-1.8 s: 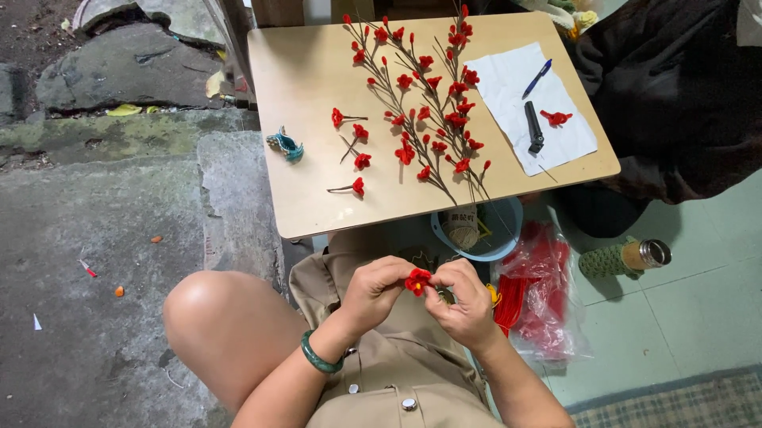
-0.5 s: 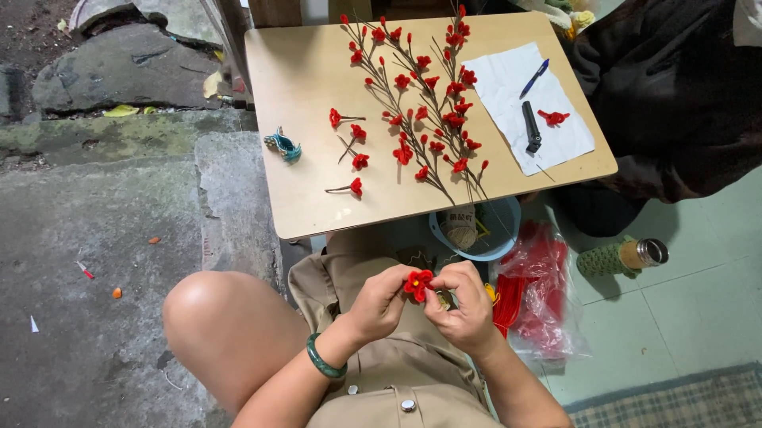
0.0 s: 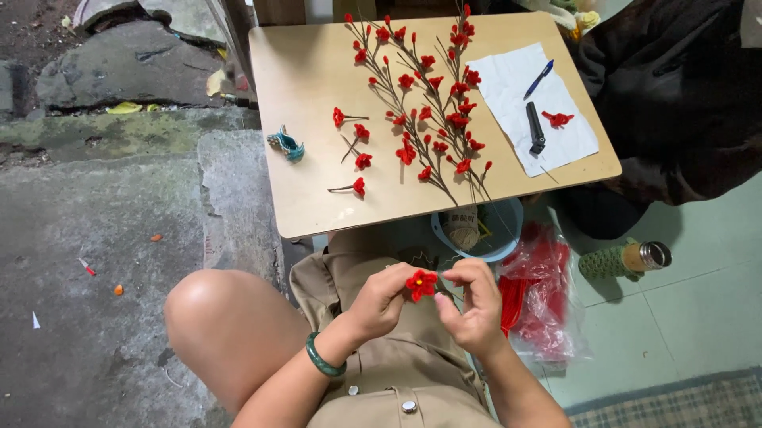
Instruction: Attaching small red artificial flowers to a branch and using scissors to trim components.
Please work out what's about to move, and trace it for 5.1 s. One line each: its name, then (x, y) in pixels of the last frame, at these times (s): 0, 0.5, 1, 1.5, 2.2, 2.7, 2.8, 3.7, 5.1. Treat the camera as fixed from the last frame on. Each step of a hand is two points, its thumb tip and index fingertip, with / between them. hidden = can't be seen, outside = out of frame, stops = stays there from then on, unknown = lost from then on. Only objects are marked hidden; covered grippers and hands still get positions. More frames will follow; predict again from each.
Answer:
small red artificial flower with yellow center: (421, 284) (424, 290) (423, 294) (423, 297) (423, 299) (417, 340) (415, 343) (419, 291) (418, 280)
left hand: (409, 277)/(429, 286) (414, 287)/(419, 303) (414, 289)/(417, 308) (414, 295)/(419, 310) (406, 298)/(416, 311) (415, 340)/(412, 357) (413, 345)/(410, 361) (407, 287)/(416, 297) (414, 283)/(424, 274)
right hand: (435, 288)/(445, 274) (435, 290)/(437, 286) (442, 294)/(441, 280) (433, 301)/(433, 294) (441, 301)/(436, 289) (429, 340)/(420, 335) (426, 344)/(421, 339) (433, 288)/(428, 288) (430, 281)/(426, 282)

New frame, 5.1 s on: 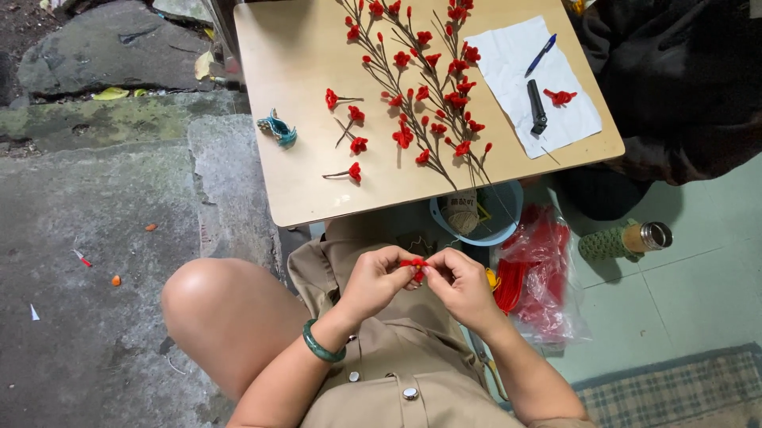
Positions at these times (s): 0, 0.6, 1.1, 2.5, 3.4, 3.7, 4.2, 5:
small red artificial flower with yellow center: (416, 267) (414, 268) (411, 260) (414, 250) (424, 269) stops

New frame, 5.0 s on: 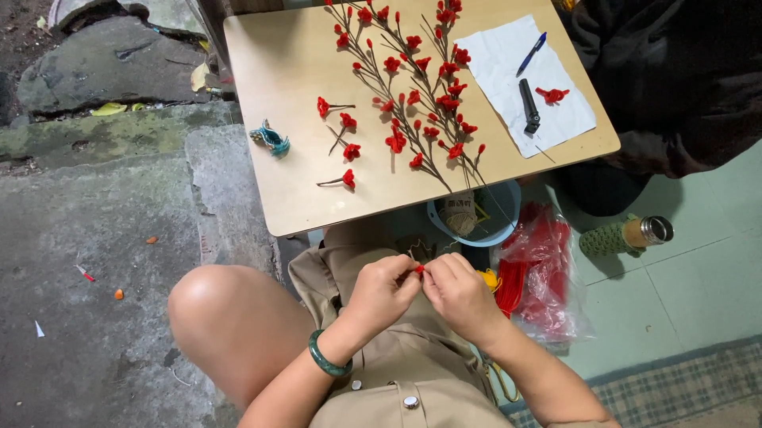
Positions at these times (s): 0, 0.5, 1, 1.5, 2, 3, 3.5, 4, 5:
left hand: (414, 275)/(420, 271) (409, 263)/(417, 253) (417, 269)/(424, 259) (412, 260)/(421, 253) (412, 261)/(418, 247) (410, 262)/(417, 244) (410, 268)/(417, 254) stops
right hand: (424, 271)/(426, 274) (428, 266)/(424, 258) (425, 269)/(424, 261) (436, 261)/(424, 253) (429, 261)/(420, 255) (424, 266)/(419, 253) (424, 268)/(417, 263) stops

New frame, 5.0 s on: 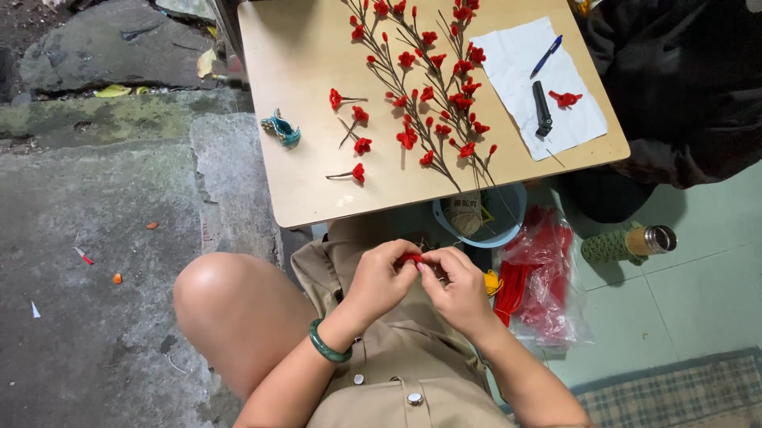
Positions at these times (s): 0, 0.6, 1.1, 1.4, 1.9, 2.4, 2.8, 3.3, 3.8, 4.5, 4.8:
small red artificial flower with yellow center: (412, 259) (411, 264) (426, 254) (425, 265) (430, 268) (375, 203) (376, 140) (412, 137) (431, 186) (440, 287) (440, 285)
left hand: (412, 263)/(422, 256) (407, 268)/(414, 264) (410, 270)/(421, 239) (415, 269)/(428, 254) (413, 263)/(426, 259) (366, 208)/(365, 209) (368, 145)/(371, 136) (407, 151)/(396, 155) (424, 190)/(425, 182) (428, 278)/(437, 271) (427, 274)/(438, 270)
right hand: (424, 265)/(422, 259) (418, 270)/(417, 265) (434, 261)/(432, 263) (444, 262)/(433, 267) (440, 266)/(437, 273) (393, 296)/(392, 300) (396, 285)/(395, 293) (397, 286)/(396, 293) (417, 271)/(412, 266) (441, 297)/(447, 287) (450, 299)/(457, 289)

